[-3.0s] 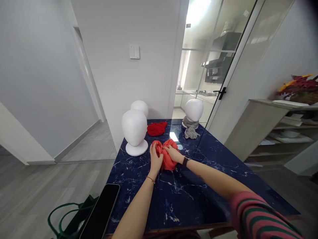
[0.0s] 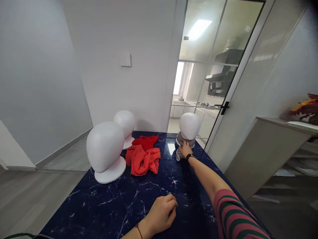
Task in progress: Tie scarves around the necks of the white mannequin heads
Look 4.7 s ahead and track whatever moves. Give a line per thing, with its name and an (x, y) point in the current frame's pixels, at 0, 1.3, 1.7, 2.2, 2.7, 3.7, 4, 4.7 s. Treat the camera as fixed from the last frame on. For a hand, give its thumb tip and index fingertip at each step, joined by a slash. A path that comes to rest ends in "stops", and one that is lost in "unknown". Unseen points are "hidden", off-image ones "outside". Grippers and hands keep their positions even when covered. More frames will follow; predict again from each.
white mannequin head: (189, 129) (159, 164) stops
gray scarf: (182, 147) (146, 217) (149, 221) (149, 219) (147, 219) (144, 208) (145, 209) (150, 215)
left hand: (172, 209)/(178, 211) (136, 188)/(136, 180) (147, 199)/(143, 194) (141, 205)/(143, 204) (143, 204)/(142, 203) (123, 183)/(126, 184) (120, 181)/(133, 181) (146, 199)/(139, 205)
right hand: (180, 146)/(182, 141) (143, 213)/(146, 196) (153, 207)/(149, 203) (157, 201)/(154, 198) (153, 204)/(150, 203) (163, 198)/(163, 201) (170, 192)/(168, 194) (182, 187)/(182, 182)

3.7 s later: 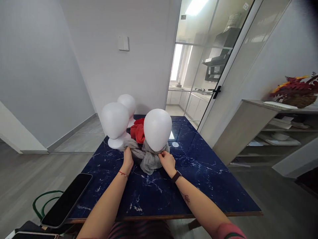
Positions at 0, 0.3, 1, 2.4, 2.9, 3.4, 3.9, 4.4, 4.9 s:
gray scarf: (148, 159) (149, 157) (152, 161) (153, 154) (152, 154) (145, 154) (144, 154) (146, 154) (147, 154)
left hand: (132, 144)/(134, 145) (131, 140)/(139, 143) (149, 153)/(144, 158) (144, 152)/(147, 150) (148, 156)/(150, 156) (156, 161)/(161, 158) (153, 158)/(155, 151) (151, 159)/(155, 151) (152, 160)/(154, 156)
right hand: (161, 154)/(161, 157) (165, 149)/(164, 152) (174, 146)/(174, 144) (172, 148)/(172, 140) (168, 151)/(165, 147) (170, 148)/(166, 146) (173, 147)/(172, 143) (163, 156)/(160, 153) (162, 153)/(161, 156)

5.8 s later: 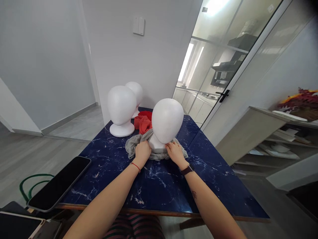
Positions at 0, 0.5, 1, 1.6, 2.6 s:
white mannequin head: (166, 124) (166, 124) (183, 122) (210, 120) (233, 126)
gray scarf: (152, 149) (150, 147) (147, 143) (164, 134) (165, 139)
left hand: (146, 145)/(147, 146) (150, 147)/(153, 141) (162, 150)/(161, 150) (168, 149)/(164, 156) (166, 148)/(167, 143)
right hand: (167, 145)/(165, 148) (160, 142)/(169, 136) unknown

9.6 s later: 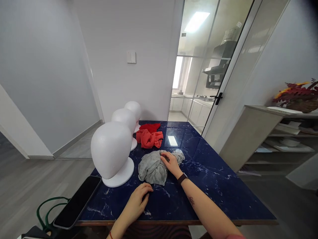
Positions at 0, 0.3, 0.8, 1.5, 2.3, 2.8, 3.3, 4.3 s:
gray scarf: (157, 167) (161, 166) (164, 162) (164, 158) (167, 157) (167, 158) (169, 159) (173, 165)
left hand: (147, 196)/(155, 195) (156, 164)/(161, 161) (153, 162)/(155, 156) (145, 153)/(150, 155) (147, 161)/(148, 153) (153, 164)/(156, 164) (153, 157)/(154, 163) (160, 171)/(161, 169)
right hand: (162, 157)/(161, 155) (160, 166)/(160, 152) (168, 158)/(165, 152) (166, 157)/(166, 149) (175, 159)/(168, 149) (177, 152)/(172, 150) (185, 152)/(183, 148) (157, 175)/(153, 172)

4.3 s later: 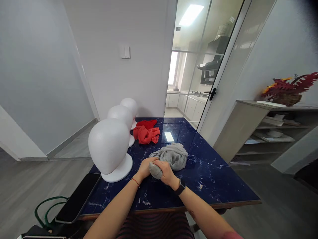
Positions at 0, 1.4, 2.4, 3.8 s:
white mannequin head: (110, 149) (110, 149) hidden (157, 139)
gray scarf: (169, 158) (174, 150) (189, 147) (187, 181)
left hand: (158, 164)/(159, 163) (121, 164)/(110, 156) unknown
right hand: (155, 167)/(151, 165) (181, 150)/(180, 145) (193, 146)/(194, 144) (182, 208)/(174, 197)

